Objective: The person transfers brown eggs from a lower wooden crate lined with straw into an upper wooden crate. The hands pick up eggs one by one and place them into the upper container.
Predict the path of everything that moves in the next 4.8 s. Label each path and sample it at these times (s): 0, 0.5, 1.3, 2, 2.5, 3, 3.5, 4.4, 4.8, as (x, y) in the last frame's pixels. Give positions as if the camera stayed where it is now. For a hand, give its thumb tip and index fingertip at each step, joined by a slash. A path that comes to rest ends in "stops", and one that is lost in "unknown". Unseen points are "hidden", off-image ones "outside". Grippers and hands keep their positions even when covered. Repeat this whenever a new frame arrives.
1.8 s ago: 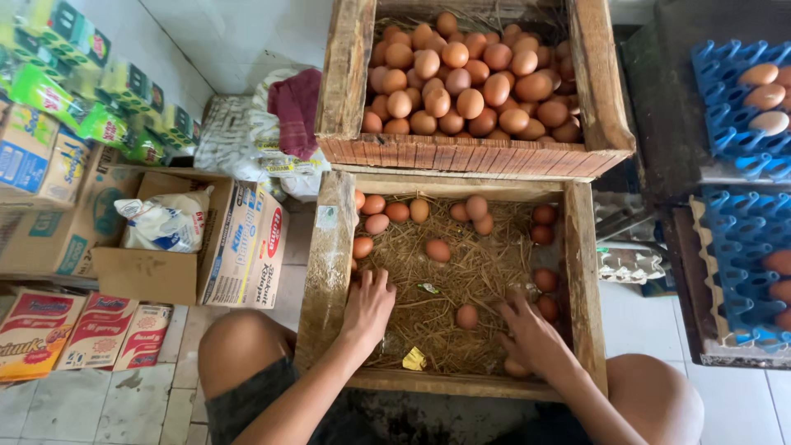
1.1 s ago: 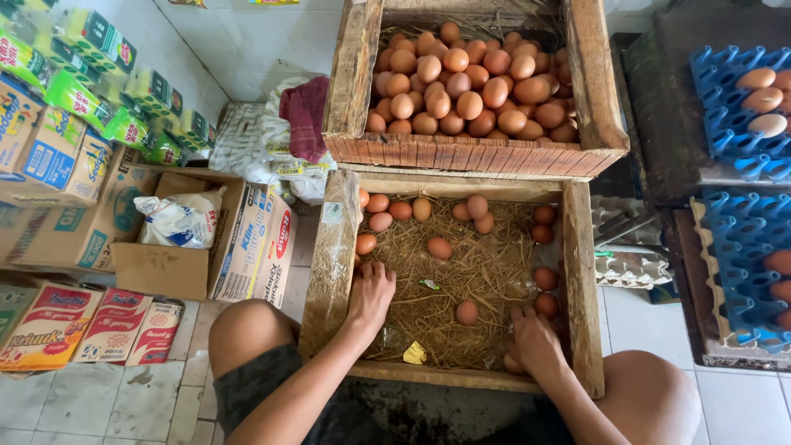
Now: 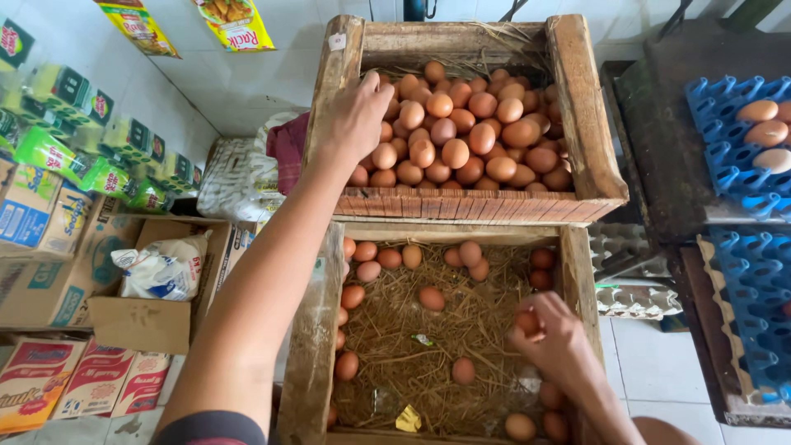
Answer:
brown egg: (382, 89) (389, 74) (388, 79) (389, 81) (387, 82) (387, 82) hidden hidden hidden
reddish-brown egg: (528, 321) (557, 218) (518, 122) (521, 121) (516, 127) (521, 126) (529, 119) (533, 103) (528, 103)
left hand: (367, 108)/(375, 107) (381, 83)/(386, 85) (372, 82)/(367, 103) (376, 94)/(362, 110) (378, 93)/(372, 108) (400, 153)/(421, 137) (400, 291)/(409, 282) stops
right hand: (516, 330)/(519, 316) (551, 227)/(556, 206) (512, 130)/(517, 112) (514, 130)/(519, 112) (508, 135)/(512, 115) (512, 132)/(521, 109) (520, 126)/(528, 104) (535, 118)/(528, 95) (535, 112)/(526, 80)

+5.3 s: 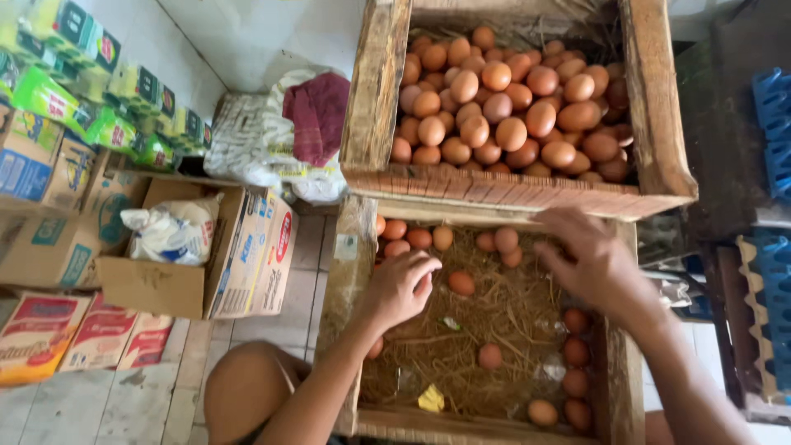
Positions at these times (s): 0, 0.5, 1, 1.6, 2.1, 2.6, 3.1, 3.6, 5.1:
brown egg: hidden hidden hidden hidden (406, 326) (418, 336) (432, 322) (435, 312) (433, 308)
light tan egg: (541, 412) (541, 412) (536, 406) (535, 401) (536, 388) (536, 362) (607, 191) (585, 41) (546, 47)
left hand: (427, 275)/(437, 266) (402, 319)/(410, 309) (388, 335)/(390, 332) (391, 334)/(399, 326) (396, 346)/(408, 338) (420, 347)/(430, 334) (433, 330)/(440, 324) (433, 323)/(443, 316) (433, 323)/(443, 313)
right hand: (537, 248)/(532, 219) (509, 385)/(501, 353) (524, 402)/(521, 371) (527, 401)/(526, 383) (526, 392)/(519, 381) (537, 373)/(525, 347) (595, 209)/(609, 174) (574, 51)/(585, 21) (549, 55)/(552, 32)

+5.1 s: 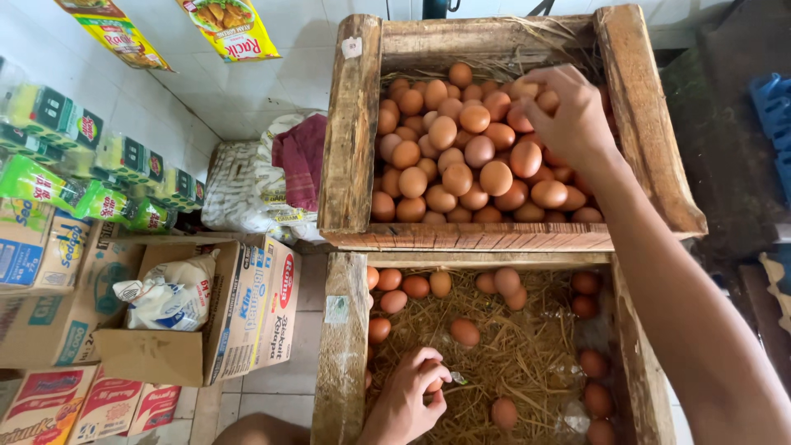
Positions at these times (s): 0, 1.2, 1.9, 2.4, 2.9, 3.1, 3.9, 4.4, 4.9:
brown egg: (433, 382) (433, 385) (435, 251) (422, 95) (410, 89) (411, 89) (411, 91) (411, 91) hidden
dark brown egg: (593, 362) (586, 345) (558, 351) (557, 340) (559, 341) (557, 341) (558, 335) (560, 186) (501, 67)
left hand: (435, 392)/(444, 382) (437, 391)/(442, 384) (440, 268)/(448, 259) (404, 115)/(430, 108) (404, 120)/(418, 117) (403, 125)/(425, 116) (437, 380)/(448, 375) (438, 370)/(448, 362) (445, 377)/(458, 367)
right hand: (529, 102)/(528, 79) (578, 369)/(570, 333) (551, 367)/(551, 345) (551, 356)/(554, 330) (552, 354)/(553, 327) (549, 355)/(552, 328) (547, 351)/(552, 325) (547, 200)/(559, 175) (492, 83)/(498, 52)

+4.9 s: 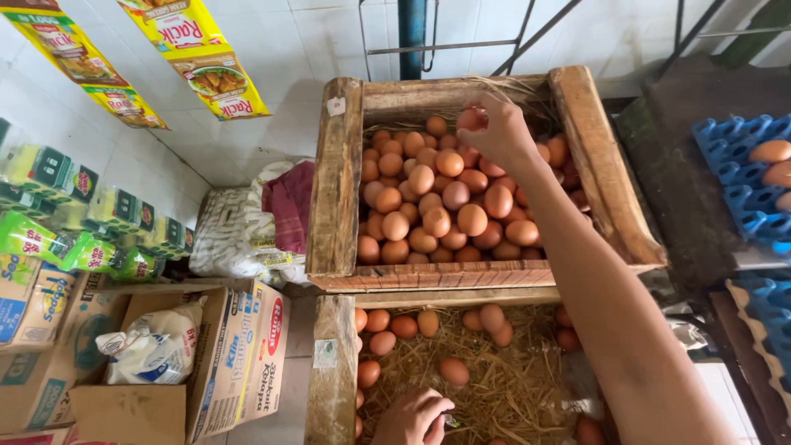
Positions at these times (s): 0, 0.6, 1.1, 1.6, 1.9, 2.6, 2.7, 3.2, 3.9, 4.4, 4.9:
dark brown egg: (471, 120) (438, 126) (442, 136) stops
pale pinkish egg: (492, 319) (492, 319) (492, 319) (492, 319) (492, 319) (495, 320) (500, 324) (528, 385) stops
brown egg: (454, 371) (454, 371) (454, 371) (454, 371) (454, 371) (454, 371) (454, 371) (458, 373) (463, 378) (413, 233) (392, 163)
left hand: (438, 417)/(451, 407) (441, 415)/(454, 409) (440, 414)/(450, 408) (437, 414)/(446, 408) (433, 415)/(441, 408) (434, 411)/(439, 399) (435, 410)/(439, 396) (456, 395)/(470, 358) (465, 396)/(470, 365) (418, 246)/(420, 230) (393, 180)/(394, 157)
right hand: (463, 133)/(467, 107) (438, 140)/(440, 124) (447, 131)/(445, 116) (514, 283)/(513, 276) (525, 321)/(524, 318) (482, 324)/(502, 316) (488, 330)/(507, 316) (517, 394)/(529, 373) (517, 396)/(527, 371) (515, 399)/(517, 370) (517, 397)/(517, 366)

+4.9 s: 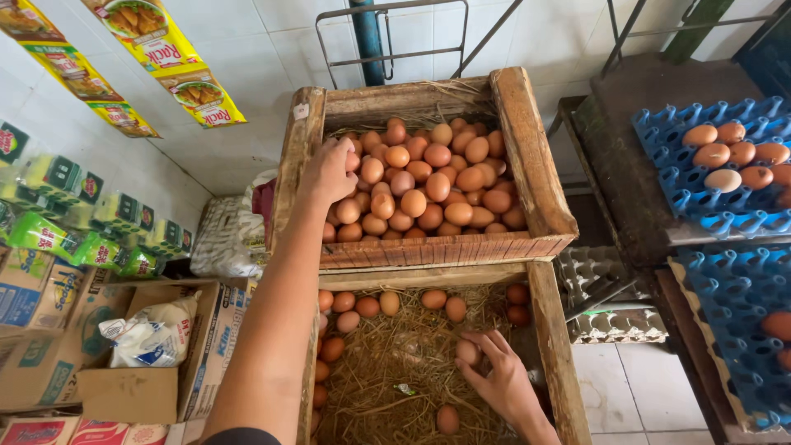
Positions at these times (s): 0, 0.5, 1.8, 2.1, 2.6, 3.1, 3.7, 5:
pale pinkish egg: (467, 351) (468, 352) (478, 169) (473, 143) (465, 158) stops
left hand: (350, 174)/(350, 155) (359, 183)/(357, 160) (386, 377)/(391, 373) (385, 371)/(389, 366) (385, 372)/(389, 366) (386, 374)/(389, 369) (379, 371)/(385, 364) (364, 345)/(365, 321)
right hand: (460, 362)/(461, 334) (460, 362)/(460, 332) (466, 182)/(473, 158) (470, 155)/(468, 131) (462, 170)/(453, 148) (460, 190)/(455, 172) (449, 324)/(451, 301) (458, 331)/(460, 309)

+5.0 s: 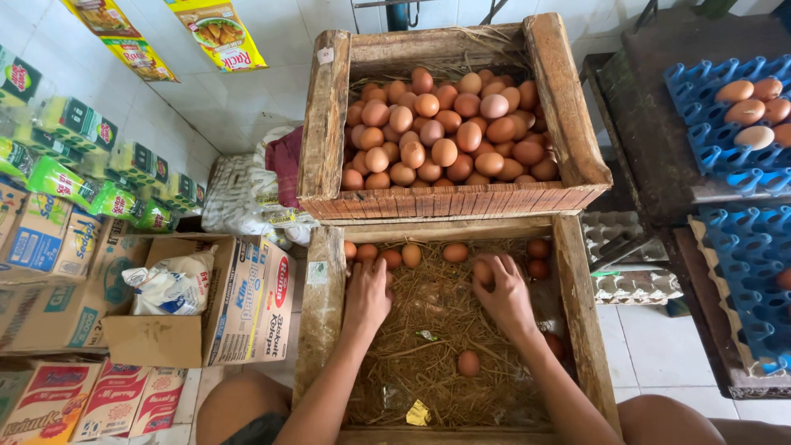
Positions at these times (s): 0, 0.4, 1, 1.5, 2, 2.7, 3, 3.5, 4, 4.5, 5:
brown egg: (482, 272) (504, 249) (524, 111) (523, 105) (528, 110) (535, 119) (535, 119) hidden hidden hidden hidden
pinkish-brown egg: (372, 272) (396, 317) (404, 314) (406, 316) (408, 319) (411, 320) (409, 293) (508, 130) (513, 92) (514, 92) (529, 97)
left hand: (382, 295)/(383, 272) (397, 333)/(402, 328) (404, 328)/(410, 314) (404, 331)/(413, 314) (406, 333)/(417, 314) (408, 333)/(417, 316) (412, 307)/(418, 286) (492, 143)/(498, 132) (518, 103)/(521, 89) (516, 98)/(525, 96) (508, 148)/(509, 131)
right hand: (475, 283)/(478, 261) (497, 262)/(505, 235) (516, 132)/(525, 108) (525, 136)/(523, 107) (529, 115)/(535, 121) (516, 164)/(508, 155) (514, 276)/(504, 265) (501, 290)/(492, 278) (499, 290)/(493, 277) (492, 297)/(487, 284) (499, 294)/(497, 282)

